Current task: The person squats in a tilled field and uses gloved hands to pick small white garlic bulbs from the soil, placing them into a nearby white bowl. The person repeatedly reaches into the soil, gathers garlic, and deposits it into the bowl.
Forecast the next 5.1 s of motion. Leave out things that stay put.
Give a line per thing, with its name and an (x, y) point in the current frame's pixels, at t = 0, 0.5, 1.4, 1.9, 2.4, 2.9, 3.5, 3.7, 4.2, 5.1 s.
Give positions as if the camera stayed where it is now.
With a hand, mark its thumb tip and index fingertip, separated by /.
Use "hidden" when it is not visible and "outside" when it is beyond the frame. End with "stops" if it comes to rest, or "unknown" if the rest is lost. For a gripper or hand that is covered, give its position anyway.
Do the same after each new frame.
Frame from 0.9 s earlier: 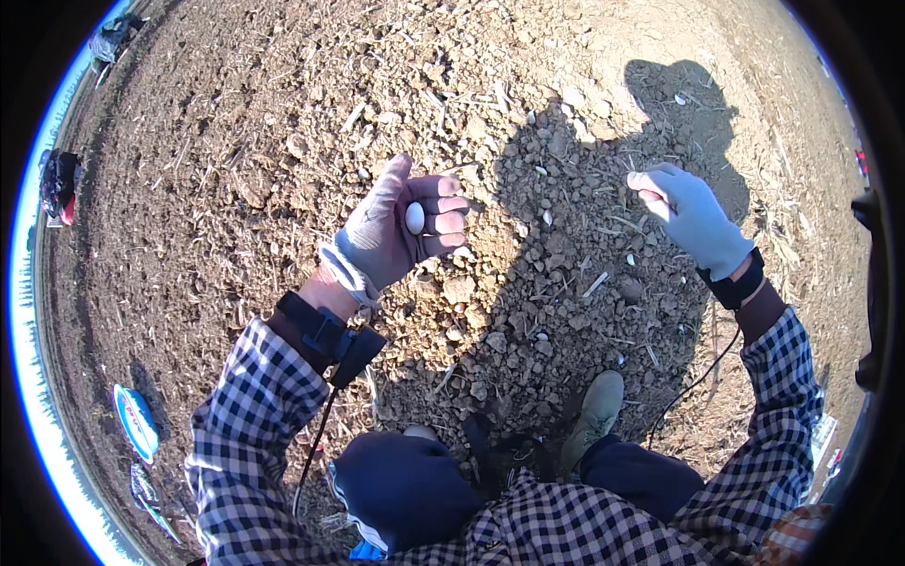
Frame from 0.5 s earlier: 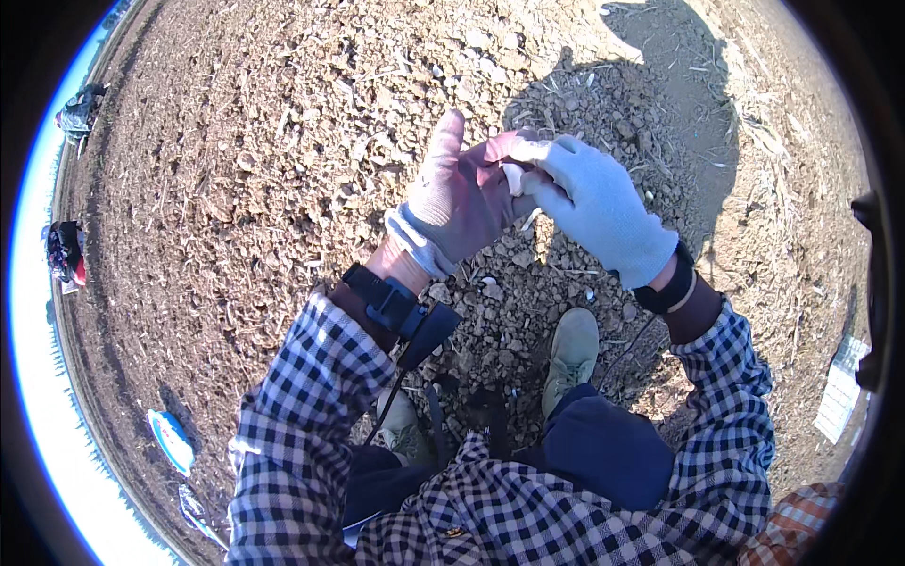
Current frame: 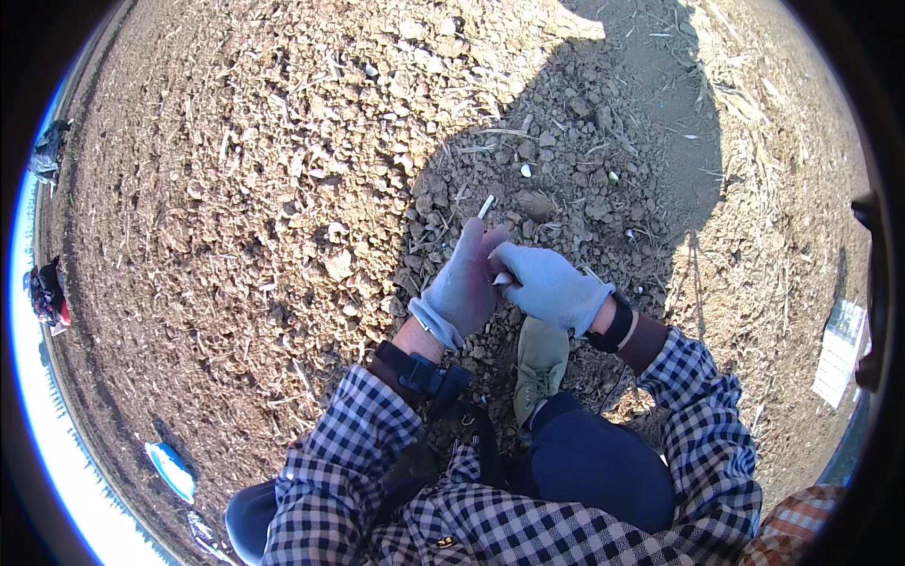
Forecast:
white garlic clove: (502, 279) (524, 128) (483, 106) (500, 112) (500, 112) (500, 112) (500, 112) (500, 112) (500, 112) hidden
left hand: (471, 216)/(515, 236) (409, 203)/(442, 201) (384, 213)/(396, 227) (386, 215)/(399, 222) (384, 218)/(398, 219) (378, 212)/(399, 212) (359, 190)/(347, 182) (391, 189)/(365, 172) (410, 216)/(388, 186) (414, 293)/(389, 265)
right hand: (504, 280)/(502, 266) (529, 129)/(522, 130) (497, 121)/(496, 121) (634, 114)/(630, 112) (539, 183)/(535, 176) (528, 169)/(530, 164) (481, 158)/(477, 135) (463, 164)/(459, 142) (459, 209)/(440, 185) (487, 274)/(473, 242)

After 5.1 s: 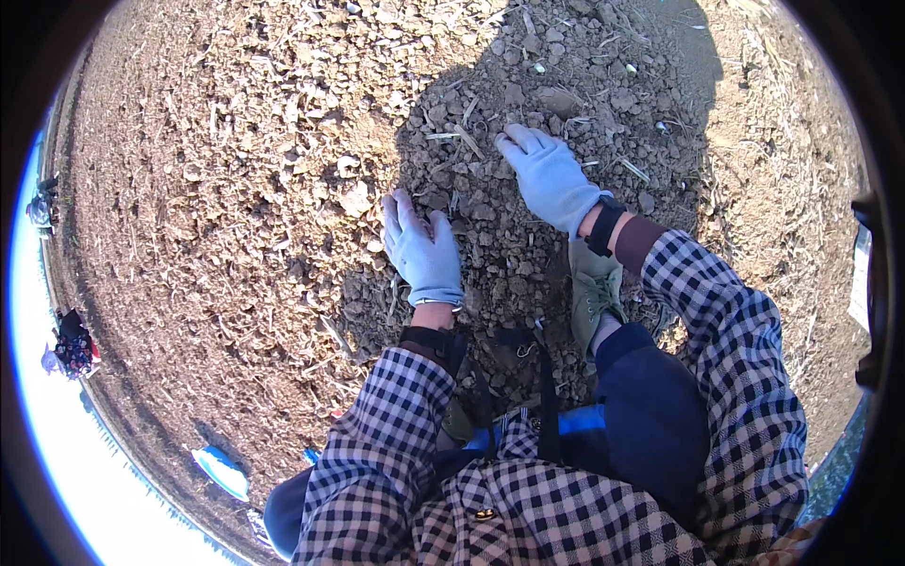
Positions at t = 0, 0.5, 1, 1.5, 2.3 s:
left hand: (442, 214)/(410, 189) (454, 223)/(438, 197) (556, 206)/(549, 166) (565, 217)/(563, 179) (567, 217)/(564, 179)
right hand: (519, 181)/(499, 149) (607, 141)/(594, 121) (602, 200)/(586, 174) (654, 149)/(642, 127) (705, 200)/(698, 171)

